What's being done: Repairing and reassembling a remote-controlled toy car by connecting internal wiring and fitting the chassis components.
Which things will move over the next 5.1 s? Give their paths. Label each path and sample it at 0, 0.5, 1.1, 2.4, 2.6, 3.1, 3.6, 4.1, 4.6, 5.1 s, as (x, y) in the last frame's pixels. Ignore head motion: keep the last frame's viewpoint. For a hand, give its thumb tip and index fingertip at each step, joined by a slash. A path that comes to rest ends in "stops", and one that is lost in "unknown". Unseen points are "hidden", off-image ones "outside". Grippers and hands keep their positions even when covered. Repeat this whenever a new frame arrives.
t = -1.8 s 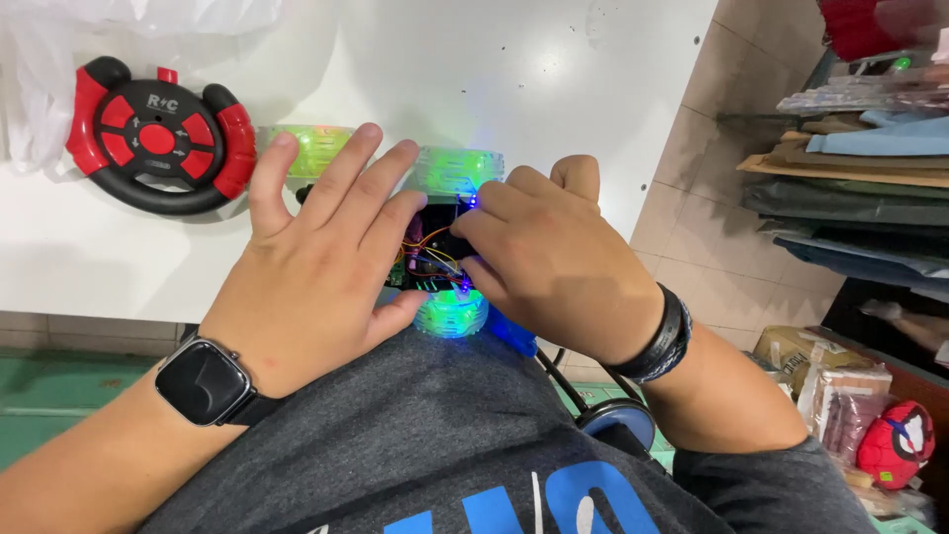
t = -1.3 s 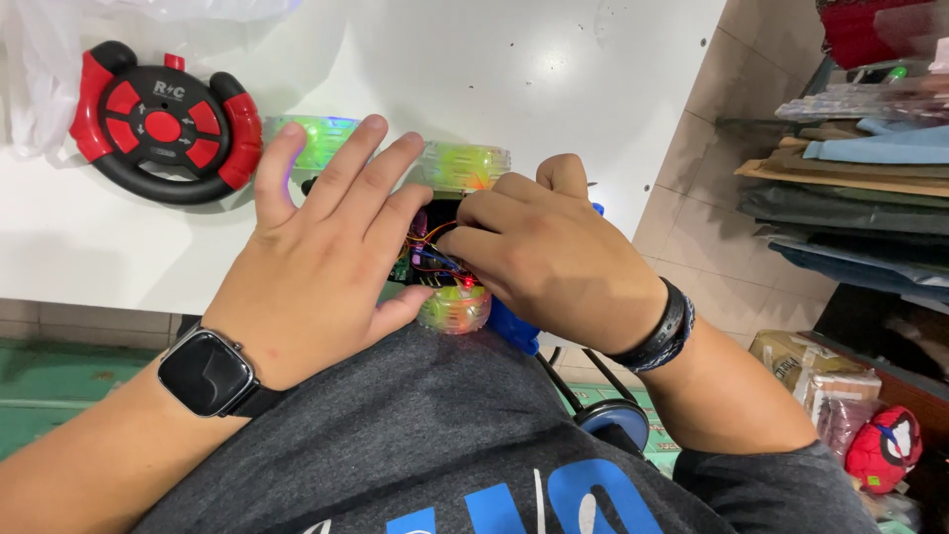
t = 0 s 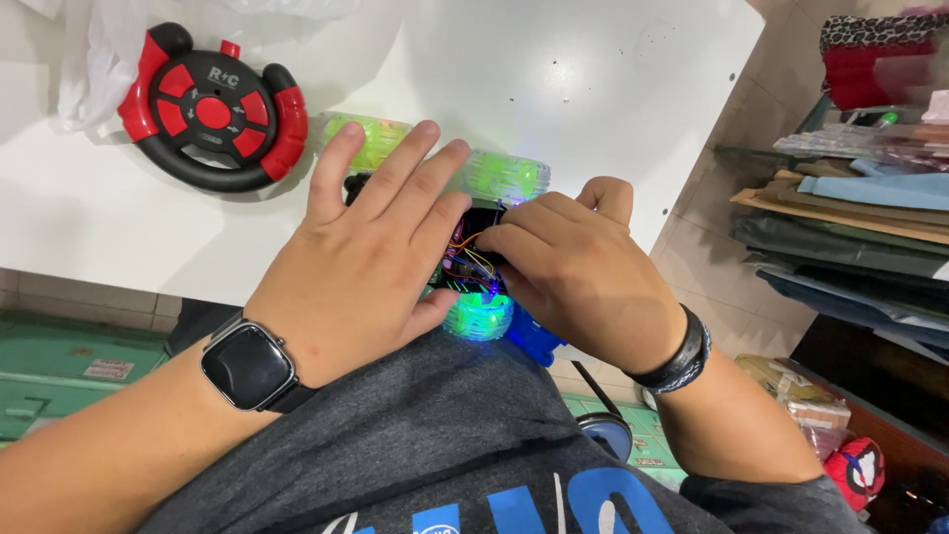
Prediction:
toy car chassis with light-up wheels: (445, 245) (448, 245) (448, 249) (481, 246) (491, 236) (488, 239) (494, 240) (500, 250) (468, 238) (464, 244)
small metal screwdriver: hidden hidden hidden (608, 282) (608, 284) (610, 284) (614, 283) (648, 288) hidden hidden
left hand: (449, 292)/(452, 199) (450, 294)/(448, 206) (457, 293)/(451, 201) (502, 284)/(511, 237) (503, 283)/(508, 236) (510, 267)/(503, 231) (513, 261)/(507, 240) (513, 271)/(523, 231) (464, 284)/(469, 234) (463, 285)/(467, 238)
right hand: (505, 245)/(486, 251) (505, 242)/(489, 249) (509, 250)/(508, 267) (602, 282)/(612, 278) (605, 283)/(615, 281) (604, 283)/(617, 282) (610, 283)/(620, 280) (626, 287)/(641, 278) (553, 231)/(561, 232) (539, 230)/(546, 245)

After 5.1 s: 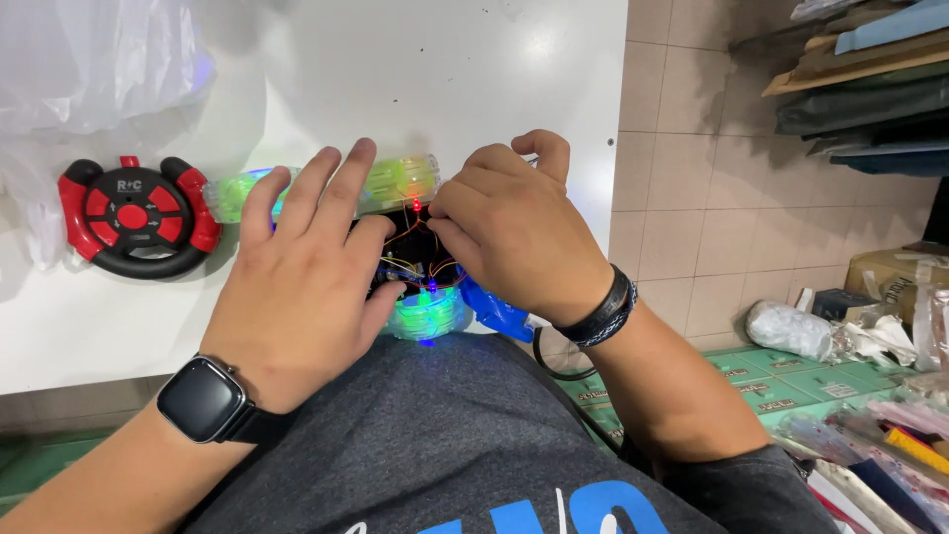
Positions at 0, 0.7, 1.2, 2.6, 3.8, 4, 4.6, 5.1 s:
toy car chassis with light-up wheels: (371, 249) (369, 265) (343, 269) (336, 261) (336, 261) (340, 262) (350, 259) (352, 249)
left hand: (391, 287)/(375, 243) (354, 300)/(362, 251) (369, 318)/(337, 210) (358, 305)/(324, 217) (356, 310)/(332, 211) (357, 305)/(327, 217) (354, 295)/(336, 212) (363, 301)/(336, 213)
right hand: (438, 211)/(448, 223) (422, 240)/(429, 241) (399, 255)/(403, 261) (381, 254)/(368, 253) (381, 240)/(379, 247) (394, 233)/(380, 248) (412, 318)/(433, 312) (440, 313)/(427, 294)

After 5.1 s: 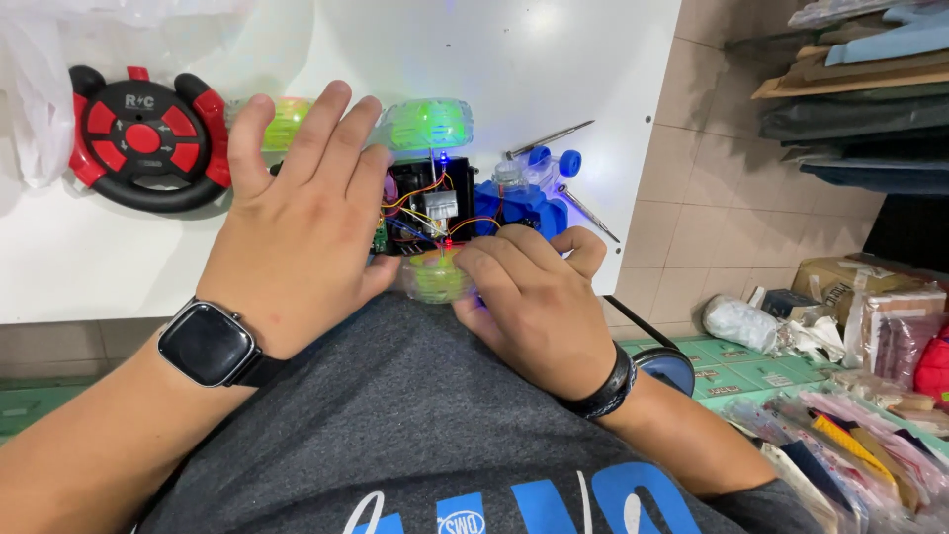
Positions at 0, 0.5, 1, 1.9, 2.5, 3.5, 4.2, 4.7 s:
left hand: (388, 258)/(374, 160) (385, 264)/(375, 154) (407, 172)/(400, 77) (390, 155)/(387, 103) (384, 166)/(399, 111) (387, 147)/(389, 93) (392, 162)/(400, 112) (396, 166)/(387, 110)
right hand: (472, 278)/(463, 256) (457, 290)/(465, 259) (460, 293)/(461, 260) (459, 306)/(469, 264) (477, 200)/(474, 190) (509, 259)/(475, 237) (494, 232)/(487, 195) (530, 265)/(567, 208)

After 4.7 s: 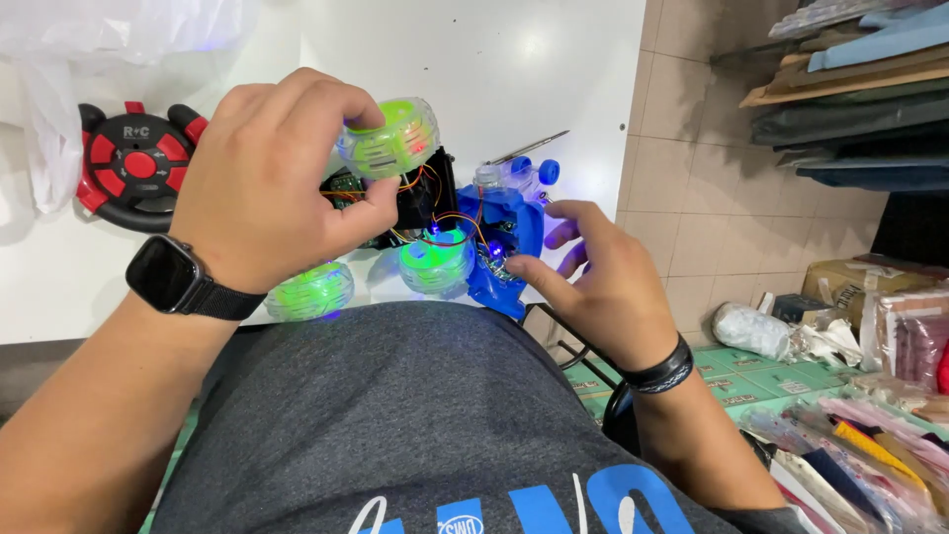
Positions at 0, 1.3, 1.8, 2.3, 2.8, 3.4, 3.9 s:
toy car chassis with light-up wheels: (371, 202) (366, 184) (377, 183) (390, 183) (373, 189) stops
blue plastic car body shell: (501, 242) (515, 238) (522, 238) (525, 226) (511, 225) (508, 231) (500, 258)
left hand: (377, 179)/(365, 129) (383, 145)/(336, 103) (390, 122)/(341, 81) (399, 116)/(418, 74) (392, 123)/(372, 122) (400, 103)/(357, 125) (388, 106)/(364, 120)
right hand: (512, 267)/(546, 213) (514, 253)/(507, 190) (519, 253)/(524, 190) (523, 253)/(522, 195) (514, 245)/(509, 222) (524, 252)/(562, 249) (446, 124)/(443, 124)

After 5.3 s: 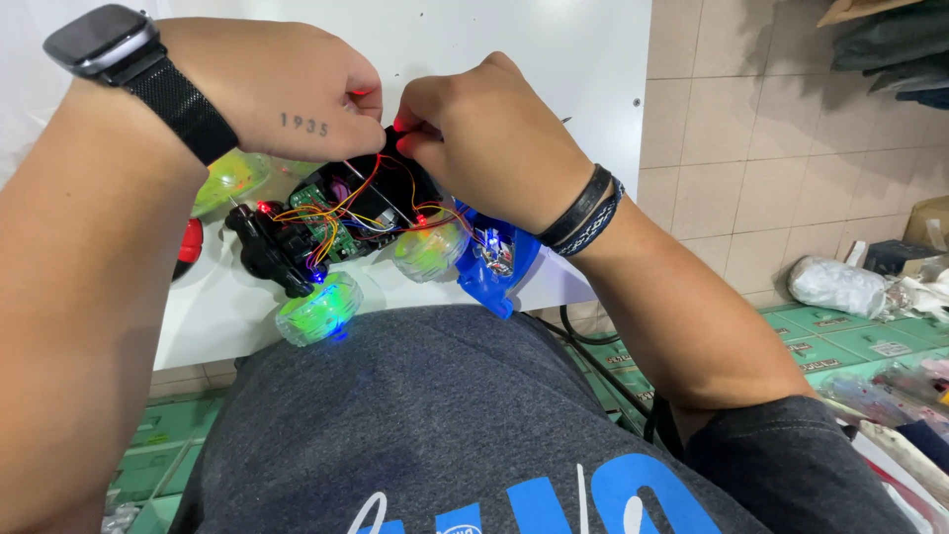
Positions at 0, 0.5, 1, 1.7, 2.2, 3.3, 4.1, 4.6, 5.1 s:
toy car chassis with light-up wheels: (334, 211) (332, 213) (330, 224) (320, 223) (325, 233) (267, 241) (258, 252) (272, 256) (279, 279)
left hand: (363, 132)/(336, 154) (366, 145)/(365, 137) (361, 140)/(360, 136) (367, 263)/(325, 190) (362, 307)/(284, 229) (343, 318)/(374, 303) (292, 329)/(246, 292) (351, 346)/(288, 301) (453, 345)/(384, 294)
right hand: (415, 136)/(418, 135) (409, 159)/(430, 142) (427, 195)/(453, 212) (411, 212)/(433, 212) (410, 229)/(436, 231) (354, 175)/(350, 185) (350, 276)/(364, 273) (357, 272)/(329, 286) (295, 235)/(274, 206)

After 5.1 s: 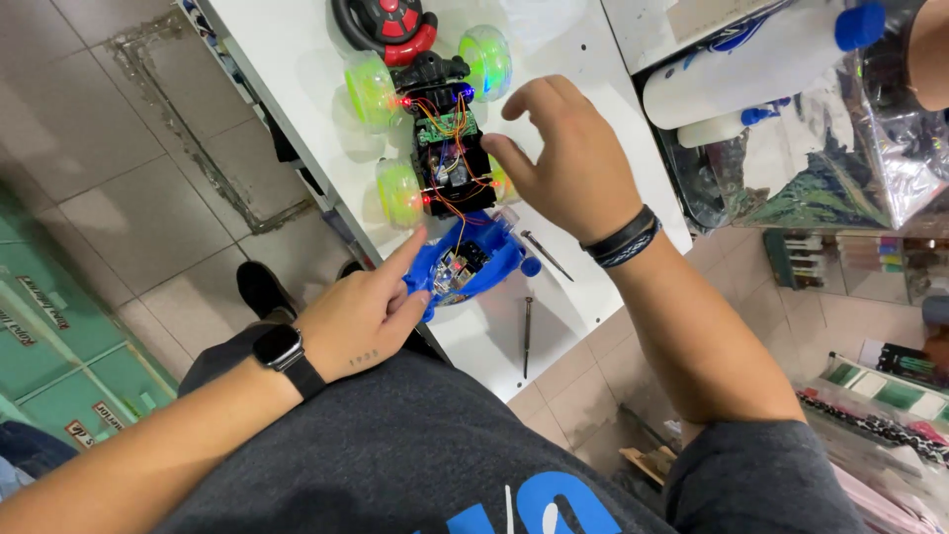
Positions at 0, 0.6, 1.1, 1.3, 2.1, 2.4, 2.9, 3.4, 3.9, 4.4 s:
left hand: (424, 297)/(426, 225) (419, 278)/(392, 199) (384, 250)/(389, 185) (374, 214)/(388, 170) (394, 239)/(393, 212) (407, 253)/(390, 200) (411, 267)/(387, 191) (417, 258)/(393, 175) (410, 252)/(390, 182) (404, 250)/(394, 171)
right hand: (490, 138)/(511, 119) (485, 174)/(503, 150) (482, 170)/(501, 147) (483, 172)/(500, 148) (475, 177)/(503, 151) (475, 178)/(499, 152) (473, 177)/(496, 148) stops

